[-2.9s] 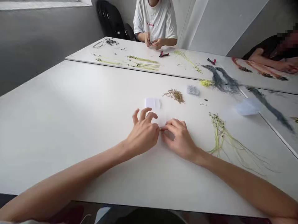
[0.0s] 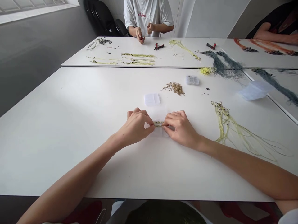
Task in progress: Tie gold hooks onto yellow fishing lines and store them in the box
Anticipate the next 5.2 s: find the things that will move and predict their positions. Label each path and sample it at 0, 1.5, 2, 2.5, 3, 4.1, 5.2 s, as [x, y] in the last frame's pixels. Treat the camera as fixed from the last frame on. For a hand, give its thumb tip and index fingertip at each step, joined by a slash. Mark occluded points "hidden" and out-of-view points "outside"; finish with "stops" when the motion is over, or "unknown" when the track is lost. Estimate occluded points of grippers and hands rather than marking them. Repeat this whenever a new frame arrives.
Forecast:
gold hook wound with yellow line: [158, 125] [160, 126] [162, 126] [164, 123] stops
left hand: [154, 126]/[154, 131] [167, 139]/[161, 131] [164, 138]/[161, 133] [164, 135]/[162, 129] [163, 134]/[164, 125] [175, 153]/[178, 157] [176, 152]/[178, 156]
right hand: [166, 125]/[166, 131] [166, 127]/[163, 129] [166, 129]/[164, 133] [166, 127]/[165, 130] [175, 110]/[171, 109] unknown

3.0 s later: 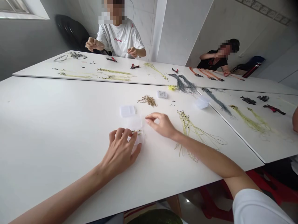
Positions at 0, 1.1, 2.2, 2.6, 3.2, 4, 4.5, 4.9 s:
yellow fishing line: hidden hidden [188, 116] [194, 115] [188, 121] [154, 147] [151, 151] [152, 151]
left hand: [138, 144]/[139, 136] [149, 159]/[152, 163] [150, 158]/[152, 162] [150, 158]/[153, 162] [150, 157]/[154, 159] [146, 145]/[152, 142] [148, 146]/[150, 150] [148, 130]/[150, 132]

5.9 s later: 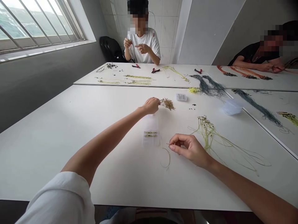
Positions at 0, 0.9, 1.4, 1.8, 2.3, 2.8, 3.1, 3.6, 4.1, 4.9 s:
yellow fishing line: [168, 151] [180, 139] [180, 138] [178, 140] [178, 138] [173, 140] [172, 140] [173, 143] [172, 140] [171, 140]
gold hook: [161, 101] [224, 184] hidden hidden hidden [169, 138] stops
left hand: [161, 106]/[161, 106] [204, 189]/[213, 190] [208, 201]/[213, 193] [191, 213]/[191, 209] [176, 153]/[179, 153] [171, 138]/[170, 131] [171, 140]/[170, 132] [174, 144]/[172, 137] [174, 144]/[173, 140] [169, 138]/[170, 146]
right hand: [171, 147]/[173, 149] [181, 127]/[183, 129] [181, 128]/[182, 130] [180, 130]/[180, 131] [179, 131]/[178, 131] [175, 137]/[174, 139] [174, 139]/[174, 142] [174, 140]/[173, 142] [174, 140]/[173, 143] [171, 143]/[172, 142]

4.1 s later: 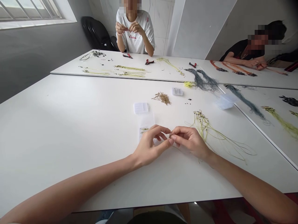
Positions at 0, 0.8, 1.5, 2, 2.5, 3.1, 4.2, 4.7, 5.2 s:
yellow fishing line: [171, 137] [169, 138] [168, 142] [174, 149] [173, 151] [176, 136] [170, 138] stops
left hand: [174, 141]/[172, 137] [168, 135]/[169, 143] [163, 134]/[165, 139] [163, 131]/[166, 134] [166, 137]/[169, 142] [163, 131]/[165, 136] [167, 138]/[169, 141] [167, 141]/[169, 144] [166, 141]/[168, 144]
right hand: [173, 137]/[172, 141] [170, 141]/[171, 139] [171, 137]/[169, 138] [172, 137]/[170, 140] [171, 140]/[169, 143] [179, 134]/[179, 137] [173, 139]/[172, 142] [173, 142]/[174, 146] [173, 143]/[175, 146]

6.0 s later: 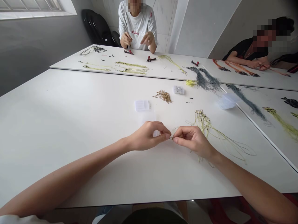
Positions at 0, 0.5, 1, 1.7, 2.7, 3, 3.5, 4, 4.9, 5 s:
gold hook: [171, 138] [169, 139] [169, 130] [172, 138] [171, 134] stops
left hand: [169, 136]/[172, 139] [166, 139]/[168, 144] [164, 131]/[165, 136] [167, 140]/[168, 144] [171, 134]/[171, 139] [169, 134]/[169, 140] [169, 138]/[167, 144] [170, 135]/[170, 142] [170, 136]/[171, 132] [170, 137]/[171, 132]
right hand: [175, 140]/[177, 143] [174, 138]/[173, 142] [172, 138]/[174, 142] [177, 134]/[178, 136] [174, 134]/[174, 137] [173, 135]/[173, 136] [177, 137]/[180, 140] [175, 136]/[178, 139] stops

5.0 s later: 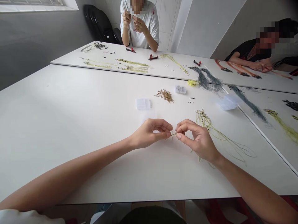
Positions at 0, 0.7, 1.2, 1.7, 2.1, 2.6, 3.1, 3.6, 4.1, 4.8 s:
yellow fishing line: [174, 135] [171, 141] [171, 142] [171, 140] [174, 134] stops
left hand: [172, 135]/[172, 131] [168, 140]/[177, 141] [167, 142]/[175, 141] [168, 139]/[176, 140] [172, 136]/[174, 137] [174, 134]/[176, 135] [175, 134]/[177, 135] [175, 134]/[177, 136] [174, 133]/[177, 134] [175, 133]/[181, 138]
right hand: [179, 135]/[179, 137] [172, 144]/[171, 147] [173, 146]/[171, 147] [175, 141]/[176, 144] [176, 135]/[176, 138] [177, 133]/[177, 137] [176, 134]/[176, 138] [175, 135]/[176, 138] [174, 134]/[173, 135] [175, 136]/[172, 135]

